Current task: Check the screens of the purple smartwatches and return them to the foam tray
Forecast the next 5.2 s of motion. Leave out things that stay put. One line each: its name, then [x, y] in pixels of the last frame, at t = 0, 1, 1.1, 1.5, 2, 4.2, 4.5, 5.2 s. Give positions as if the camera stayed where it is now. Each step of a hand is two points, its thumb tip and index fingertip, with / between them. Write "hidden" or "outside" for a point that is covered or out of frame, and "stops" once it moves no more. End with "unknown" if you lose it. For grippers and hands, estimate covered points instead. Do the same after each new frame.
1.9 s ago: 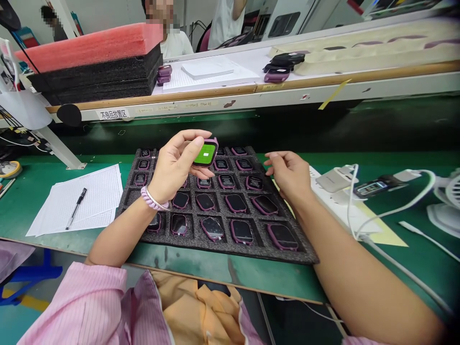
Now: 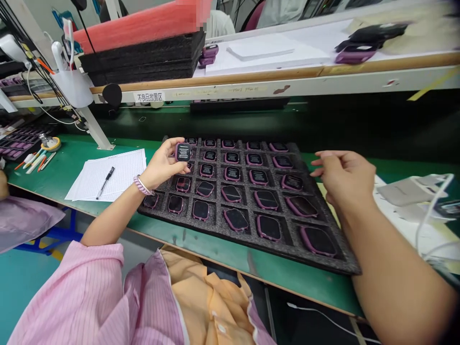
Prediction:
purple smartwatch: [183, 152] [185, 167] [185, 167] hidden hidden hidden hidden hidden
purple smartwatch: [183, 184] [183, 184] [185, 181] [199, 153] hidden hidden [208, 156] [203, 161]
purple smartwatch: [206, 189] [206, 189] [204, 186] [228, 161] [225, 165] [235, 161] [236, 163] [227, 166]
left hand: [187, 165]/[183, 143] [185, 188]/[182, 180] [184, 185]/[185, 178] [217, 159]/[201, 156] unknown
right hand: [320, 160]/[317, 157] [200, 188]/[208, 186] [200, 189]/[207, 186] [225, 156]/[225, 152] [223, 167]/[222, 156] [233, 168]/[224, 156] [243, 167]/[222, 153] [232, 170]/[222, 157]

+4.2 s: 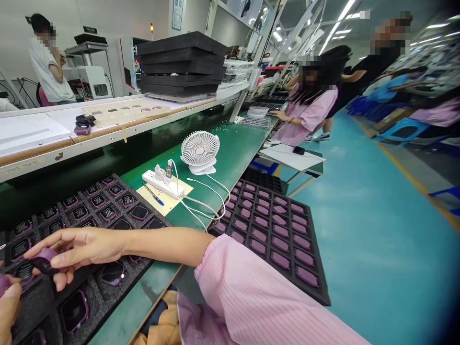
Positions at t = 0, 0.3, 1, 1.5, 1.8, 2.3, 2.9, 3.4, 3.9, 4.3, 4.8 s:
purple smartwatch: hidden [3, 288] [17, 288] [24, 284] [10, 283] [22, 276] [26, 271] [37, 269] [36, 275] stops
purple smartwatch: [45, 261] [45, 264] [38, 276] [43, 276] [58, 252] [65, 250] [63, 250] [62, 250] [59, 255] stops
right hand: [46, 271]/[30, 265] [47, 270]/[29, 261] [38, 283]/[33, 263] [38, 283]/[31, 264] [59, 241]/[46, 242] [58, 236]/[51, 244] [51, 239]/[45, 245] [63, 264]/[53, 242] [50, 269]/[53, 245] [55, 273]/[50, 246] [57, 274]/[49, 246]

